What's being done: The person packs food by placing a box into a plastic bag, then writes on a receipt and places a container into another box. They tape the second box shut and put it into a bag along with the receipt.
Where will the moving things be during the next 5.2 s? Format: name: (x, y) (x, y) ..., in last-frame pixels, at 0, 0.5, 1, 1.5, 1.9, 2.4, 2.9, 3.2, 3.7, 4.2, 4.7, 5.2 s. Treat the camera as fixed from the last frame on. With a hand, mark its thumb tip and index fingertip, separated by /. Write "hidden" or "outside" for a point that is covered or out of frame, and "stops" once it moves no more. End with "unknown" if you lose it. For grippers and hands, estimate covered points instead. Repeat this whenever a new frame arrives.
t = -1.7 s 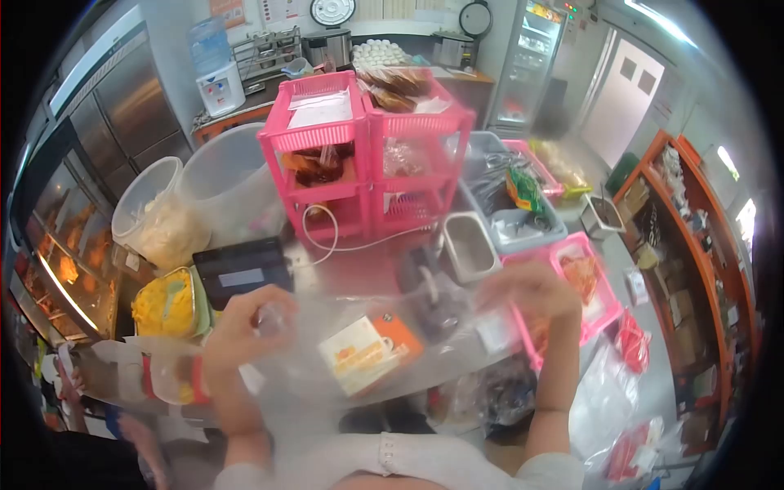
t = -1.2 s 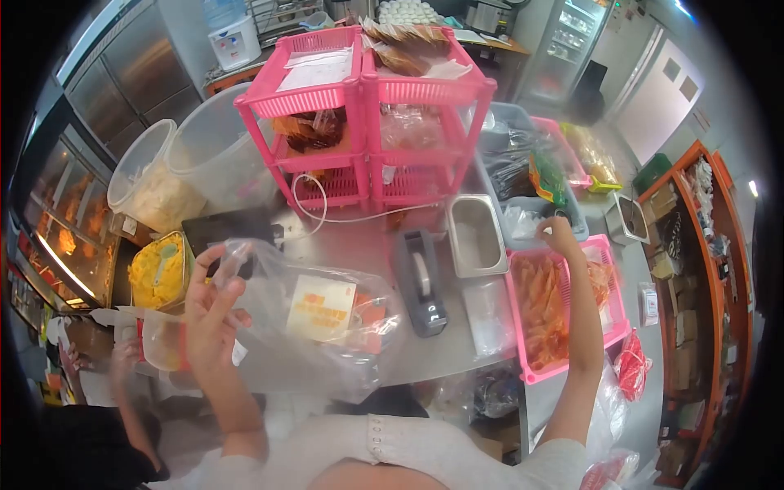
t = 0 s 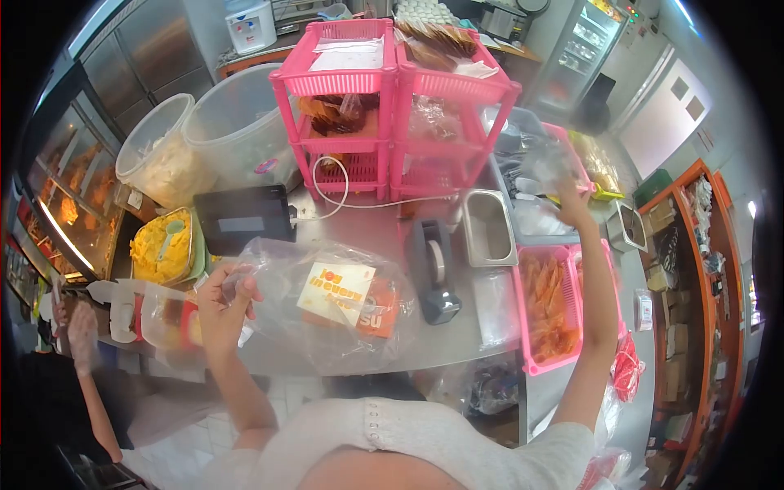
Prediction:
clear plastic bag: (321, 304) (324, 310) (297, 301) (241, 339) (263, 338) (293, 367) (303, 390) (287, 366) (323, 413) (329, 344) (356, 330) (294, 357)
orange food box: (374, 309) (374, 309) (364, 322) (350, 338) (356, 313) hidden hidden hidden hidden (406, 363) (313, 309) (337, 316)
small cream box with orange lettering: (337, 292) (337, 292) (331, 290) (323, 314) (329, 322) (341, 349) (351, 371) (366, 364) (389, 352) (395, 325) (330, 289) (309, 334)
thin translucent plastic glove: (541, 178) (546, 207) (349, 220) hidden hidden hidden hidden hidden hidden hidden hidden hidden
left hand: (253, 277)/(251, 269) (256, 287)/(257, 277) (220, 240)/(239, 219) (192, 301)/(194, 300) (204, 328)/(217, 263) (357, 401)/(347, 377) (278, 425)/(227, 358) (337, 407)/(338, 359) (333, 399)/(344, 393) (295, 359)/(290, 344) (321, 318)/(331, 287) (293, 364)/(289, 359)
right hand: (549, 210)/(554, 182) (560, 193)/(569, 204) (363, 284)/(348, 262) (336, 333)/(343, 327) (389, 342)/(374, 337) (344, 399)/(367, 340) (326, 370)/(328, 345) (287, 395)/(273, 366) (357, 361)/(355, 327) (386, 347)/(386, 327) (333, 382)/(335, 378) (486, 231)/(486, 230)

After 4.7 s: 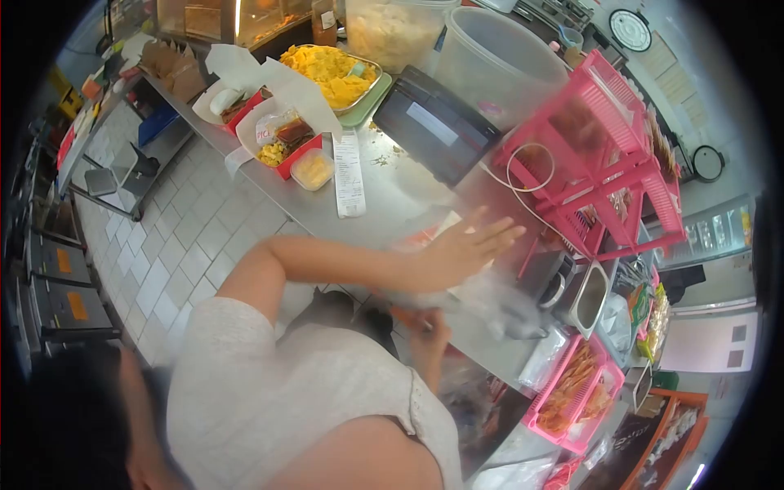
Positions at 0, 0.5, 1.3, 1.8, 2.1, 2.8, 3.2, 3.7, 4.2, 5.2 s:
clear plastic bag: (490, 294) (398, 269) (438, 282) (449, 276) (461, 267) (425, 301) (419, 294) (422, 295) (428, 304) (454, 241)
orange food box: (423, 241) (447, 265) (446, 318) (467, 319) (481, 313) (477, 317) (474, 310) (476, 313) (477, 309) (463, 291)
small cream box with orange lettering: (453, 239) (411, 259) (432, 298) (446, 302) (469, 290) (453, 291) (449, 284) (452, 283) (452, 286) (463, 259)
printed paper receipt: (349, 175) (349, 175) (349, 175) (349, 175) (349, 175) (349, 175) (349, 175) (349, 175) (349, 175) (350, 195)
left hand: (466, 260)/(503, 246) (399, 275)/(396, 268) (434, 288)/(433, 276) (461, 291)/(450, 279) (464, 295)/(457, 284) (430, 316)/(438, 301) (439, 314)/(438, 298) (437, 311)/(434, 299) (429, 327)/(420, 312) (366, 159)/(357, 143)
right hand: (413, 317)/(421, 316) (595, 301)/(594, 300) (587, 280)/(590, 282) (536, 312)/(542, 301) (446, 310)/(457, 312) (431, 326)/(439, 325) (442, 319)/(451, 319) (450, 312)/(449, 310) (447, 313)/(447, 316) (525, 324)/(528, 324)

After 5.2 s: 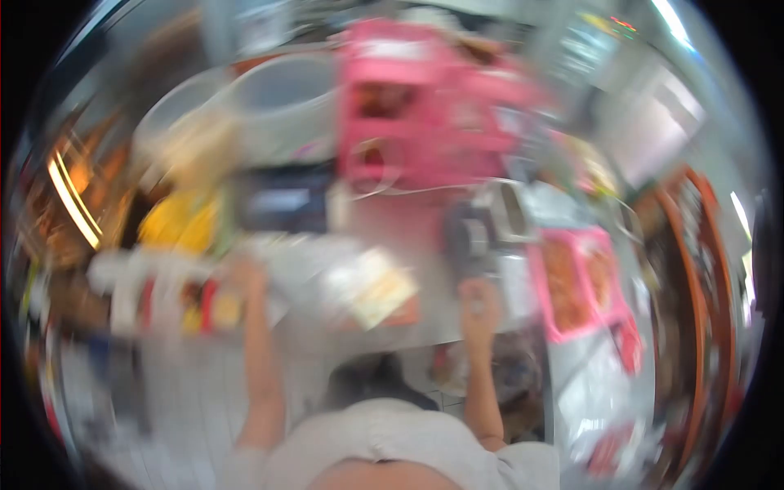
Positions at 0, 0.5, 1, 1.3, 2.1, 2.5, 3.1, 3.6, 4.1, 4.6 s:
clear plastic bag: (355, 288) (355, 288) (355, 288) (355, 288) (355, 288) (355, 288) (355, 288) (344, 269) (401, 288) hidden
orange food box: (399, 311) (399, 311) (399, 311) (399, 311) (399, 311) (399, 311) (399, 311) (399, 311) (411, 298) hidden
printed paper receipt: (270, 300) (325, 310) (391, 320) (432, 324) (460, 318) (462, 321) (473, 338) (356, 331) hidden hidden
left hand: (257, 265)/(241, 258) (257, 266)/(241, 246) (425, 337)/(429, 325) (485, 321)/(477, 315) (470, 295)/(475, 298) (475, 285)/(475, 288) (459, 319)/(459, 314) (327, 303)/(318, 295) (321, 302)/(323, 288) (347, 291)/(341, 287)
right hand: (465, 289)/(467, 287) (483, 252)/(489, 259) (477, 256)/(471, 268) (479, 257)/(475, 266) (490, 375)/(487, 381) (482, 380)/(477, 388) (490, 387)/(487, 398) (418, 301)/(430, 303) (359, 299)/(368, 300) (597, 389)/(601, 381)

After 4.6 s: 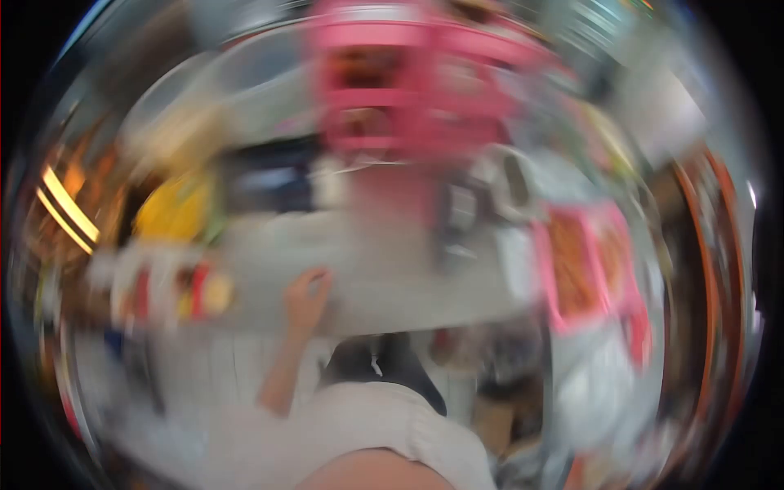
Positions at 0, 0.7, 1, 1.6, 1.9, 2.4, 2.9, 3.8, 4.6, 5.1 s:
long paper receipt: hidden hidden (179, 340) (258, 311) (245, 304) (235, 307) (240, 305) hidden (228, 303) (232, 309)
red and white lidded meal box: (172, 289) (172, 289) (186, 294) (279, 252) stops
small plastic tub of yellow food: (217, 293) (217, 293) (229, 298) (338, 246) stops
pink pen: (424, 204) (424, 204) (424, 204) (424, 204) (419, 194) (413, 213) (417, 230) (270, 299) (251, 295) (235, 286)
left hand: (325, 277)/(320, 273) (149, 308)/(150, 312) (173, 305)/(173, 307) (239, 303)/(236, 295) (243, 329)/(237, 314) (245, 328)/(209, 307) (263, 330)/(213, 308) unknown
right hand: (599, 384)/(604, 375) (298, 325)/(302, 292) (227, 318)/(218, 288) (335, 269)/(337, 236) (408, 215)/(414, 199) (410, 234)/(421, 221) (407, 237)/(420, 235) (243, 302)/(258, 309) (229, 300)/(245, 306) (215, 297)/(227, 300)

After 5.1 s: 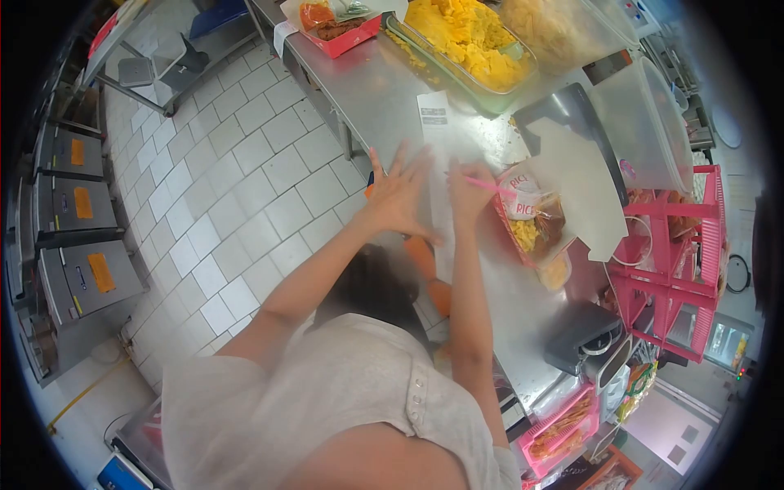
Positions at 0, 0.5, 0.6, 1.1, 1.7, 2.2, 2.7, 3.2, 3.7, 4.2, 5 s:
long paper receipt: (440, 178) (438, 184) (439, 186) (444, 181) (442, 175) (418, 98) (411, 93) stops
red and white lidded meal box: (532, 214) (532, 214) (532, 214) (532, 214) (532, 214) (532, 214) (533, 215) (528, 223) (523, 217) (529, 219) (503, 235)
small plastic tub of yellow food: (554, 271) (554, 271) (554, 271) (554, 271) (554, 271) (554, 271) (557, 264) (546, 282) (575, 304) stops
pink pen: (488, 185) (476, 185) (478, 182) (480, 200) (477, 183) (576, 311) (572, 318) (569, 325) stops
left hand: (435, 237)/(429, 157) (439, 232)/(426, 155) (438, 236)/(426, 155) (441, 242)/(428, 154) (442, 219)/(424, 137) (472, 126)/(456, 94) (562, 150)/(559, 126) (557, 160)/(550, 148) (545, 154)/(538, 146) (569, 152)/(571, 148) (498, 204)/(527, 193)
right hand: (454, 157)/(458, 175) (441, 159)/(451, 175) (445, 163)/(454, 180) (445, 183)/(455, 199) (462, 198)/(476, 211) (564, 309)/(584, 311) (554, 284)/(572, 273) (540, 289)/(568, 282) (585, 271)/(606, 269) (600, 243)/(590, 230) (546, 293)/(572, 276)

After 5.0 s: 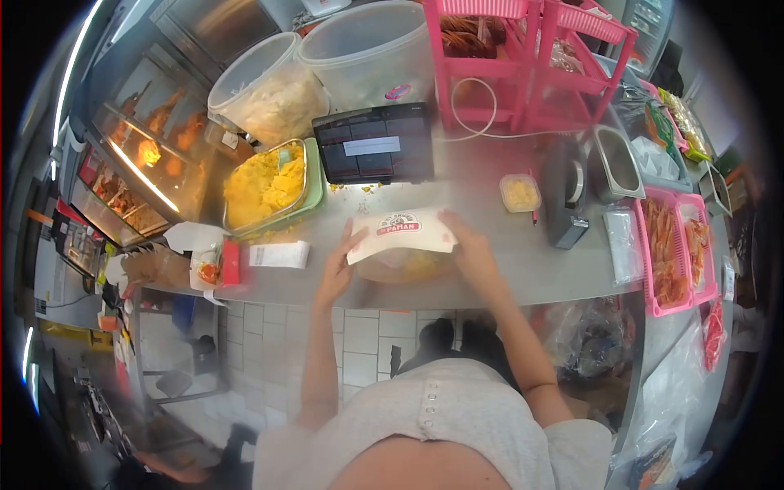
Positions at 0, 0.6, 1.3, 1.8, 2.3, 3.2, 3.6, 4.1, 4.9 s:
red and white lidded meal box: (402, 247) (401, 252) (402, 253) (397, 255) (403, 250) (525, 237) (526, 237) (526, 236) (528, 251)
left hand: (356, 249)/(357, 222) (358, 252)/(358, 228) (375, 262)/(360, 231) (375, 276)/(362, 241) (390, 287)/(393, 257) (499, 275)/(502, 261) (501, 274)/(505, 258) (502, 273)/(505, 259) (489, 265)/(493, 251)
right hand: (458, 237)/(443, 208) (453, 244)/(443, 217) (441, 247)/(439, 219) (443, 263)/(432, 223) (444, 268)/(428, 251) (585, 208)/(575, 223) (585, 238)/(581, 249) (532, 261)/(526, 272) (549, 296)/(550, 303)

